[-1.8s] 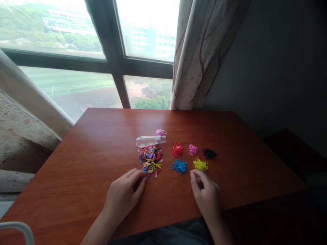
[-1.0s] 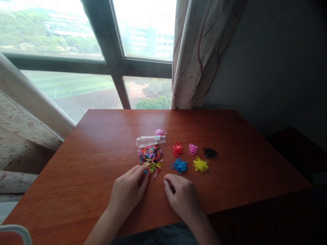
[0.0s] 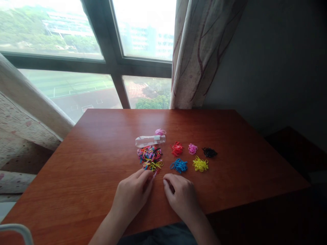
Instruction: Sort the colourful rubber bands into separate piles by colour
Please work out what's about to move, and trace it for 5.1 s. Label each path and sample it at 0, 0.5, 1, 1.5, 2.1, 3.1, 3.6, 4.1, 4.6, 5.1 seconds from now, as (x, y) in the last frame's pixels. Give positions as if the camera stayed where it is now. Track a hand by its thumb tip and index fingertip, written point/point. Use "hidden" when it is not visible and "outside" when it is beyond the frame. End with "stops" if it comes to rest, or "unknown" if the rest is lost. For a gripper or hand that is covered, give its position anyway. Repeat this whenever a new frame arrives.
pink rubber band: (155, 174) (155, 174) (185, 150) (189, 145) hidden hidden hidden hidden hidden hidden
red rubber band: hidden hidden hidden hidden (159, 174) (159, 173) (170, 166) (177, 152) hidden hidden
left hand: (151, 178)/(153, 177) (150, 177)/(153, 177) (182, 152)/(181, 154) (186, 146)/(186, 147) (143, 178)/(145, 177) (143, 179)/(146, 178) (143, 180)/(146, 179) (143, 180)/(146, 180) (141, 177)/(143, 176) (141, 174)/(143, 169)
right hand: (168, 181)/(164, 184) (168, 181)/(164, 184) (168, 182)/(167, 187) (168, 181)/(165, 185) (163, 179)/(162, 179) (164, 175)/(162, 178) (171, 170)/(169, 172) (180, 152)/(179, 153) (164, 177)/(160, 180) (162, 181)/(159, 185)

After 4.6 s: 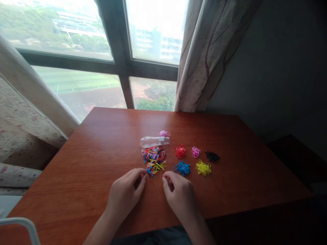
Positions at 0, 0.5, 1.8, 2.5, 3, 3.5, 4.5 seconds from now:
blue rubber band: hidden hidden (152, 165) (155, 171) (151, 166) (168, 167) (173, 164)
left hand: (145, 176)/(146, 175) (145, 174)/(147, 169) (153, 166)/(151, 167) (156, 169)/(153, 171) (150, 165)/(148, 167) (167, 165)/(169, 166) (145, 175)/(145, 175)
right hand: (167, 178)/(164, 180) (166, 182)/(162, 186) (164, 185)/(161, 188) (156, 179)/(157, 173) (155, 177)/(154, 178) (168, 189)/(162, 185) (172, 178)/(168, 167)

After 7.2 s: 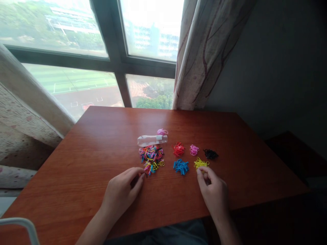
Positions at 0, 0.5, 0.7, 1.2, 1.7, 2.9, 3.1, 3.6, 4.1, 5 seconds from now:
blue rubber band: hidden hidden hidden hidden (149, 165) (157, 176) (157, 176) (155, 170) (162, 168) hidden
left hand: (142, 177)/(144, 175) (142, 177)/(145, 174) (143, 171)/(147, 168) (147, 170)/(151, 169) (146, 171)/(147, 170) (152, 177)/(153, 177) (150, 177)/(152, 176) (143, 175)/(143, 174) (157, 169)/(159, 169) (151, 168)/(152, 167)
right hand: (199, 171)/(198, 172) (164, 177)/(161, 180) (164, 178)/(160, 181) (164, 178)/(160, 181) (164, 178)/(160, 182) (161, 180)/(156, 180) (161, 179)/(156, 180) (159, 173)/(155, 172) (165, 182)/(161, 185) (166, 184)/(161, 184)

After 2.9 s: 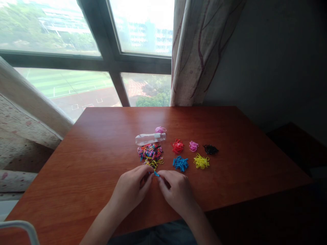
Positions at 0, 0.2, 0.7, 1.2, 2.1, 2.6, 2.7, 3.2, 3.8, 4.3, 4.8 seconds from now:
blue rubber band: (156, 174) (156, 174) (155, 168) (161, 166) hidden hidden hidden hidden hidden hidden hidden
yellow rubber band: hidden hidden hidden hidden hidden hidden (160, 161) (161, 162) (159, 166) (159, 171) (160, 170)
left hand: (151, 175)/(153, 175) (150, 175)/(151, 174) (142, 174)/(143, 173) (156, 167)/(158, 167) (150, 167)/(151, 166) (142, 174)/(144, 173) stops
right hand: (161, 178)/(156, 178) (161, 177)/(156, 178) (158, 171)/(155, 171) (165, 179)/(161, 183) (166, 182)/(161, 182) (159, 174)/(156, 173) (160, 172)/(157, 170) (165, 167)/(164, 164) (163, 169)/(161, 172) (164, 170)/(161, 173) (163, 176)/(162, 172)

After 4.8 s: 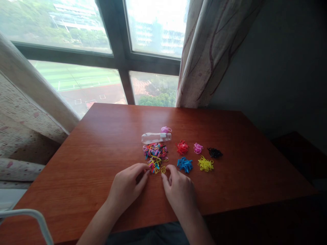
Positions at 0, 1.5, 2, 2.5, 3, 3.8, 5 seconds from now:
yellow rubber band: (164, 169) (211, 168) hidden hidden hidden hidden hidden
red rubber band: hidden hidden hidden hidden hidden (150, 166) (183, 142)
left hand: (148, 173)/(149, 171) (148, 173)/(149, 172) (148, 173)/(149, 171) (147, 173)/(150, 170) (148, 173)/(150, 170) (149, 170)/(151, 169) (179, 143)/(179, 143)
right hand: (166, 175)/(166, 172) (214, 169)/(214, 171) (193, 170)/(190, 174) (169, 175)/(166, 178) (168, 177)/(166, 180) stops

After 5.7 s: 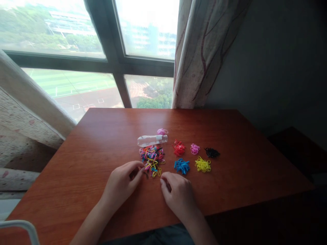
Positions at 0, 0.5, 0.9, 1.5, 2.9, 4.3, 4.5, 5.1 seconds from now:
yellow rubber band: (159, 172) (160, 172) (162, 173) (209, 169) hidden hidden hidden hidden
left hand: (143, 170)/(144, 171) (143, 174)/(145, 173) (142, 174)/(144, 174) (142, 175)/(144, 174) (142, 175)/(144, 174) (143, 171)/(144, 167) (143, 170)/(143, 165) (142, 169)/(143, 162)
right hand: (165, 180)/(162, 184) (163, 176)/(162, 179) (166, 176)/(164, 180) (211, 169)/(211, 170) (162, 179)/(159, 181) stops

